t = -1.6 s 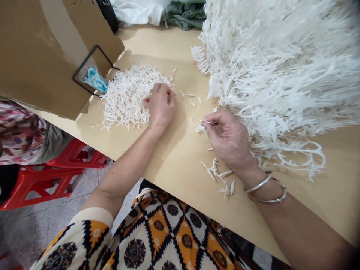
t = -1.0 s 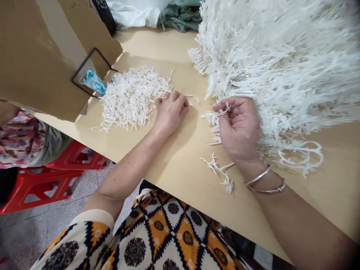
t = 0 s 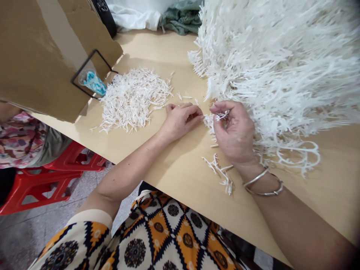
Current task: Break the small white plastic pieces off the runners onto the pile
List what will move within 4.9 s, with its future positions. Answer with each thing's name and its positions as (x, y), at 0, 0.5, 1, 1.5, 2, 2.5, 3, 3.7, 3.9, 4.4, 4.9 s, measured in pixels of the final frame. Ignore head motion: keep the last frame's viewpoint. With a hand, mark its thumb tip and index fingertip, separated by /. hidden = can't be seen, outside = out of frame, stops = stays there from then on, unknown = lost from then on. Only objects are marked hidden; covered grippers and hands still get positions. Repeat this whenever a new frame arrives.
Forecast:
white branching plastic runner: (219, 117) (219, 121) (219, 120) (216, 120) (217, 120) (216, 124) (222, 120) (219, 124) (221, 121) (215, 124) (220, 124)
left hand: (204, 116)/(200, 119) (181, 92)/(179, 98) (205, 110)/(198, 106) (215, 113)/(202, 116) (215, 115)/(201, 117) (179, 100)/(180, 102) (199, 112)/(199, 107) (172, 95)/(174, 84) (200, 105)/(199, 106) (189, 103)/(190, 106) (192, 103)/(195, 102)
right hand: (215, 117)/(214, 105) (213, 120)/(209, 114) (212, 117)/(215, 113) (211, 119)/(212, 113) (211, 119)/(211, 114) (211, 122)/(208, 118) (213, 117)/(215, 114) (213, 118)/(214, 114) (213, 116)/(216, 113) (207, 119)/(205, 118) (211, 121)/(216, 110)

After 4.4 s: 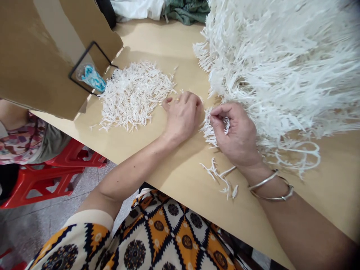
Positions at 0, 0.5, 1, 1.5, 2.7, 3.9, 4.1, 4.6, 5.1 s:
white branching plastic runner: (220, 124) (226, 124) (224, 121) (220, 124) (223, 118) (232, 111) (233, 118) (227, 119) (234, 116)
left hand: (193, 101)/(194, 104) (197, 100)/(199, 100) (199, 107)/(200, 110) (167, 95)/(171, 94) (224, 117)/(207, 115) (221, 126)/(207, 131) (180, 99)/(176, 103) (220, 115)/(204, 124) (220, 129)/(203, 133)
right hand: (212, 119)/(210, 117) (217, 121)/(222, 109) (215, 118)/(215, 112) (215, 122)/(217, 108) (223, 116)/(222, 112) (229, 112)/(226, 107) (227, 115)/(228, 112) (224, 114)/(224, 116) (228, 112)/(231, 110)

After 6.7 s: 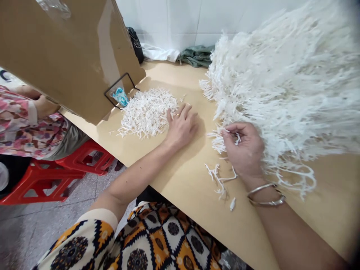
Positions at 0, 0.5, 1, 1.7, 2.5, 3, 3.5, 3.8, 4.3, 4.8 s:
white branching plastic runner: (229, 138) (226, 135) (221, 136) (224, 136) (232, 133) (232, 134) (226, 132) (221, 134) (223, 131) (217, 131)
left hand: (196, 124)/(196, 115) (217, 133)/(214, 129) (215, 133)/(210, 130) (214, 132)/(208, 130) (213, 145)/(212, 142) (195, 126)/(203, 121) (218, 132)/(212, 134) (211, 124)/(208, 128) (211, 124)/(210, 126) (201, 119)/(202, 121)
right hand: (223, 132)/(225, 131) (219, 133)/(223, 131) (216, 135)/(219, 133) (216, 134)/(218, 133) (228, 131)/(231, 129) (225, 130)/(231, 130) (218, 132)/(225, 130) (213, 134)/(218, 126) (216, 133)/(221, 125) (211, 135)/(215, 128)

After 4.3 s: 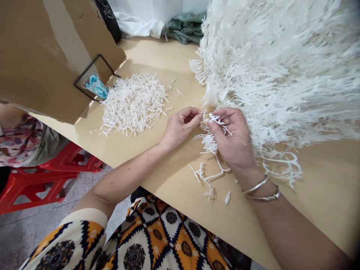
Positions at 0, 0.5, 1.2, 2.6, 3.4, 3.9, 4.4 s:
white branching plastic runner: (216, 121) (210, 122) (216, 124) (222, 121) (206, 116) (207, 119) (215, 122)
left hand: (203, 114)/(202, 116) (192, 108)/(193, 110) (190, 108)/(190, 99) (186, 110)/(190, 103) (192, 103)/(190, 111) (205, 113)/(201, 117) (201, 110)/(198, 102)
right hand: (209, 124)/(214, 115) (204, 127)/(207, 119) (208, 125)/(216, 115) (221, 123)/(229, 112) (208, 136)/(206, 128) (208, 132)/(213, 112) (216, 122)/(213, 121)

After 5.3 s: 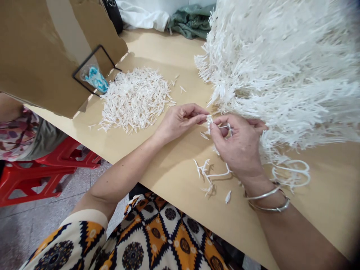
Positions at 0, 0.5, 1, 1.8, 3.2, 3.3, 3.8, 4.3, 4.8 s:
white branching plastic runner: (218, 127) (212, 128) (213, 129) (215, 129) (226, 123) (227, 123) (224, 123) (219, 126) (220, 126)
left hand: (209, 116)/(207, 116) (198, 116)/(198, 119) (176, 99)/(177, 85) (188, 105)/(189, 109) (212, 125)/(204, 128) (198, 113)/(193, 115) (207, 121)/(210, 111) (212, 126)/(204, 125) (215, 132)/(208, 133)
right hand: (212, 125)/(212, 126) (209, 128)/(208, 133) (211, 126)/(210, 129) (211, 127)/(209, 132) (221, 122)/(219, 122) (222, 120)/(221, 121) (217, 120)/(216, 120) (214, 123)/(212, 124) (216, 121)/(215, 122)

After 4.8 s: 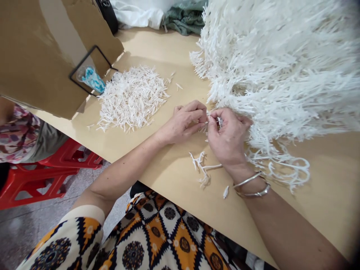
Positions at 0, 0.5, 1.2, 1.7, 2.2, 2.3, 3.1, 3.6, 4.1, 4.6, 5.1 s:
white branching plastic runner: (216, 121) (224, 117) (215, 117) (216, 117) (222, 116) (220, 117) (214, 120) (222, 118) (218, 121) (215, 121) (215, 121)
left hand: (211, 128)/(204, 129) (171, 97)/(169, 93) (200, 116)/(199, 117) (208, 124)/(198, 128) (178, 99)/(174, 107) (171, 92)/(166, 94) (208, 118)/(200, 120) (216, 128)/(206, 133) (198, 107)/(194, 106) (203, 116)/(196, 124) (200, 117)/(192, 127)
right hand: (212, 117)/(211, 118) (218, 111)/(218, 115) (212, 116)/(213, 119) (212, 118)/(213, 120) (220, 114)/(222, 117) (219, 116)/(223, 118) (208, 120)/(209, 121) (214, 116)/(216, 120) (211, 118)/(212, 118) (208, 117)/(210, 119) (210, 120)/(211, 120)

